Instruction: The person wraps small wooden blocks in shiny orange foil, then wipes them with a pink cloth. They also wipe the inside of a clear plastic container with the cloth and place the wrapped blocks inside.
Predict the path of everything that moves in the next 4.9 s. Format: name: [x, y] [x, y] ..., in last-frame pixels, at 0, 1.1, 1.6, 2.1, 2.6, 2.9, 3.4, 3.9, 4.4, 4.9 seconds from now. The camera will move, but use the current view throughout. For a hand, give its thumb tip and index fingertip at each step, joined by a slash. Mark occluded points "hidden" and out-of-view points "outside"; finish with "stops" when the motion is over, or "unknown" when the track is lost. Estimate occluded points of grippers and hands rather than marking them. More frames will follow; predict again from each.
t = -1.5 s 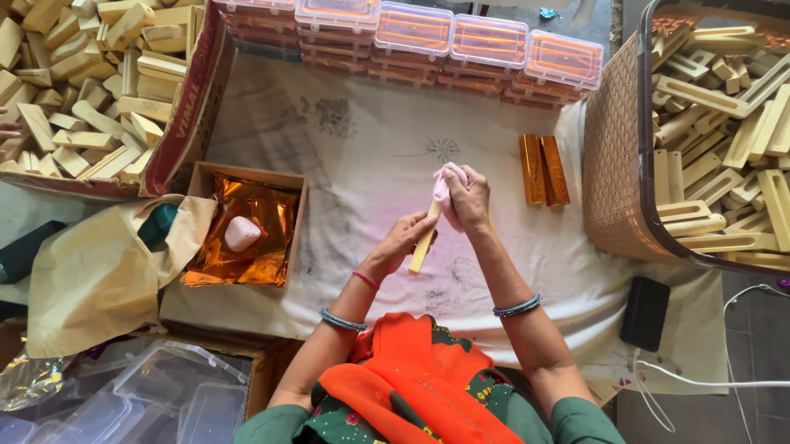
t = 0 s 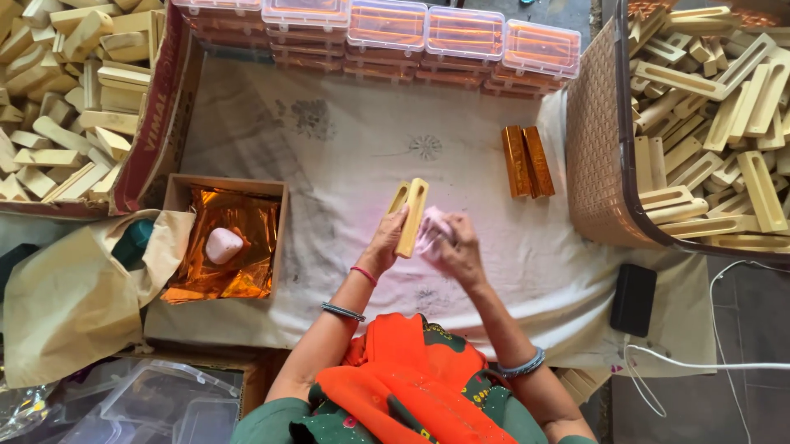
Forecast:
slotted wooden block: [412, 217] [418, 231] [417, 214] [418, 205] [421, 200] [419, 223] [422, 235] [417, 223] [406, 206] [405, 241]
pink cloth: [433, 232] [444, 216] [415, 251] [400, 243] [405, 227] [459, 184] [439, 213] [431, 220] [400, 239] [421, 202]
left hand: [403, 204]/[417, 213] [417, 216]/[427, 231] [412, 207]/[422, 221] [380, 195]/[424, 195] [385, 201]/[413, 211] [413, 212]/[425, 227] [412, 220]/[427, 236] [413, 217]/[420, 226] [397, 214]/[411, 210] [407, 215]/[420, 219]
right hand: [440, 234]/[437, 220] [439, 219]/[441, 213] [412, 253]/[409, 248] [401, 249]/[399, 234] [402, 243]/[398, 224] [467, 170]/[464, 163] [437, 215]/[445, 196] [426, 223]/[437, 214] [401, 243]/[396, 228] [424, 193]/[423, 186]

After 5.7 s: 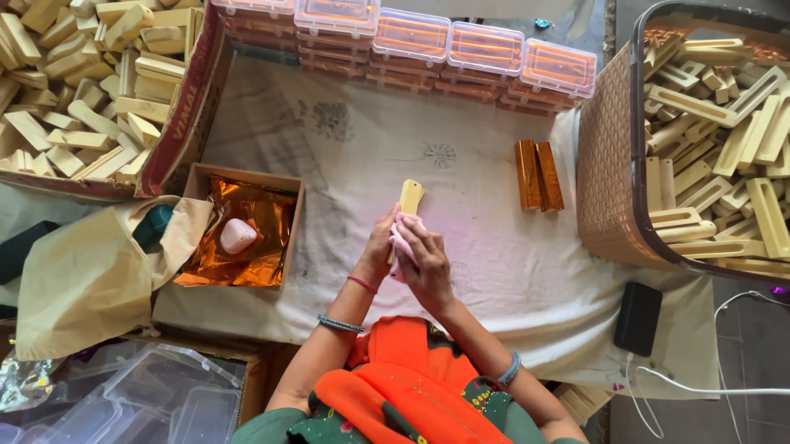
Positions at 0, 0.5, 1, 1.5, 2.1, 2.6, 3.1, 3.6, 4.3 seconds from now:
slotted wooden block: [409, 207] [390, 209] [406, 219] [425, 223] [429, 226] [432, 231] [432, 241] [441, 225] [440, 233]
pink cloth: [405, 242] [404, 244] [435, 236] [458, 208] [429, 243] [432, 251] [452, 216] [491, 207] [454, 232]
left hand: [392, 205]/[411, 214] [384, 203]/[392, 193] [390, 208]/[384, 203] [409, 216]/[424, 217] [414, 223]/[424, 227] [418, 229]/[428, 229] [428, 240]/[436, 240] [420, 231]/[434, 226] [437, 242]/[440, 231]
right hand: [397, 248]/[397, 226] [403, 245]/[408, 223] [425, 238]/[438, 228] [452, 214]/[460, 195] [422, 256]/[424, 243] [437, 255]/[430, 243] [451, 222]/[449, 212] [494, 196]/[491, 193] [451, 235]/[459, 220]

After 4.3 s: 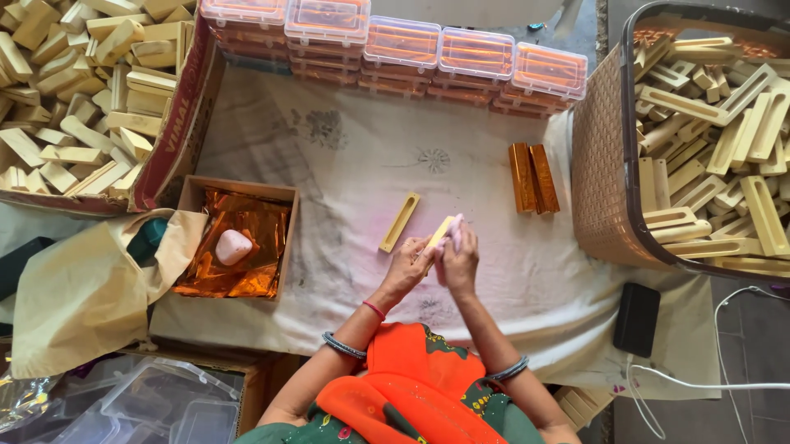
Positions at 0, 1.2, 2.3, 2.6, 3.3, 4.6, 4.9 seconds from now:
slotted wooden block: [437, 238] [438, 220] [464, 240] [444, 240] [424, 198] stops
pink cloth: [452, 237] [420, 242] [498, 254] [472, 247] [534, 246] [536, 259] [536, 259]
left hand: [434, 247]/[438, 235] [410, 241]/[420, 245] [442, 253]/[441, 231] [422, 255]/[420, 237] [406, 247]/[395, 222] [382, 229]/[385, 216] [380, 231]/[385, 221]
right hand: [448, 240]/[457, 224] [417, 254]/[410, 237] [501, 252]/[508, 242] [463, 245]/[469, 237] [511, 257]/[524, 234] [428, 241]/[426, 237] [420, 256]/[418, 247]

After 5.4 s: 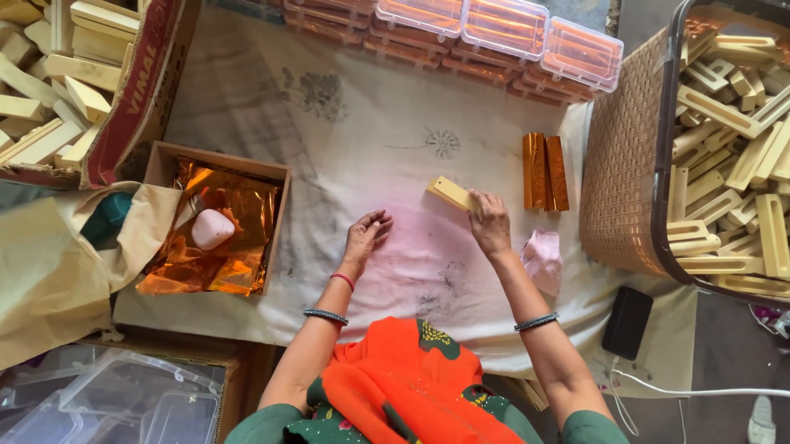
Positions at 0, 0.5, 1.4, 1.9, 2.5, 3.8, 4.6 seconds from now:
slotted wooden block: [452, 192] [451, 192] [435, 189] [430, 172] stops
pale pink stone weight: [212, 228] [212, 228] [212, 228] [212, 228] [212, 228] [191, 202] [200, 204]
left hand: [378, 221]/[384, 210] [378, 221]/[385, 212] [379, 222]/[386, 212] [379, 241]/[386, 228] [380, 276]/[380, 260] [185, 204]/[188, 189] [188, 180]/[179, 172]
right hand: [469, 212]/[473, 191] [464, 212]/[467, 190] [446, 206]/[448, 184] [450, 225]/[484, 180] [460, 255]/[474, 233] [220, 238]/[188, 211] [229, 234]/[203, 214]

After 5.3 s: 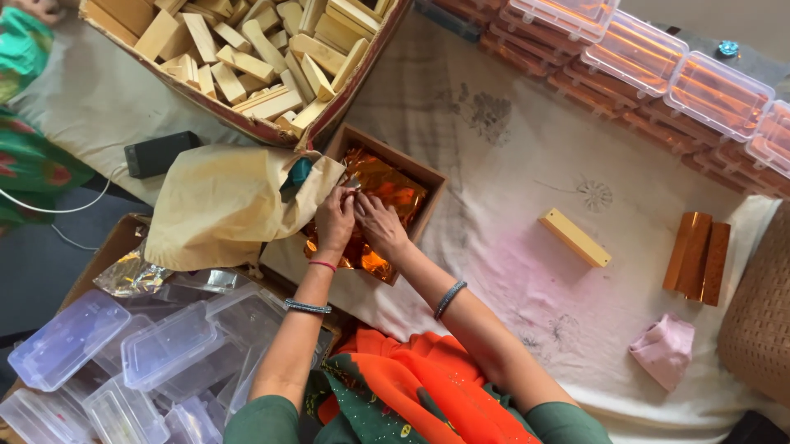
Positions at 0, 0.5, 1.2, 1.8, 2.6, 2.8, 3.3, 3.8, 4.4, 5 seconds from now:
slotted wooden block: [571, 242] [571, 242] [571, 242] [571, 242] [571, 242] [571, 242] [571, 242] [571, 242] [571, 242] [554, 236]
slotted wooden block: [576, 236] [576, 236] [576, 236] [576, 236] [576, 236] [576, 236] [576, 236] [576, 236] [576, 236] [559, 229]
orange and silver foil sheet: [370, 212] [360, 236] [365, 221] [539, 253] [512, 280] [514, 284] [503, 281] [489, 273] [516, 269] [519, 280]
left hand: [351, 195]/[349, 191] [365, 221]/[367, 206] [396, 201]/[395, 196] [533, 214]/[529, 217] [480, 308]/[478, 294] [507, 275]/[508, 260] [502, 295]/[503, 261] [491, 304]/[496, 271] [521, 301]/[538, 268] [527, 309]/[539, 274]
right hand: [364, 227]/[351, 198] [378, 216]/[396, 190] [432, 222]/[422, 202] [567, 270]/[570, 259] [539, 330]/[537, 325] [531, 329]/[529, 321] [548, 294]/[542, 291] [484, 289]/[508, 270] [546, 279]/[548, 280] [582, 252]/[580, 231]

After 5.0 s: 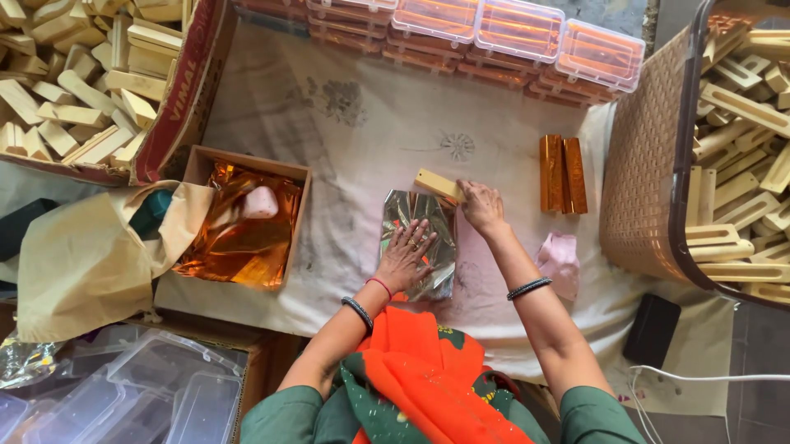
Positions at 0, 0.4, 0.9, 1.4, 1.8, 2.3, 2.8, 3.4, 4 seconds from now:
slotted wooden block: [438, 192] [486, 181] [445, 189] [442, 196] [434, 201] stops
slotted wooden block: [441, 185] [490, 175] [448, 182] [445, 189] [437, 194] stops
orange and silver foil sheet: [418, 243] [432, 221] [438, 211] [433, 222] [435, 224] [435, 223] [437, 222] [436, 224] [430, 228]
left hand: [432, 267]/[434, 232] [442, 246]/[449, 213] [443, 236]/[456, 209] [440, 265]/[446, 233] stops
right hand: [466, 200]/[458, 182] [497, 204]/[506, 184] [465, 204]/[467, 184] [459, 212]/[464, 193] [453, 215]/[459, 198] [459, 214]/[457, 194] [476, 184]/[484, 173] [460, 187]/[465, 181] [450, 210]/[454, 201]

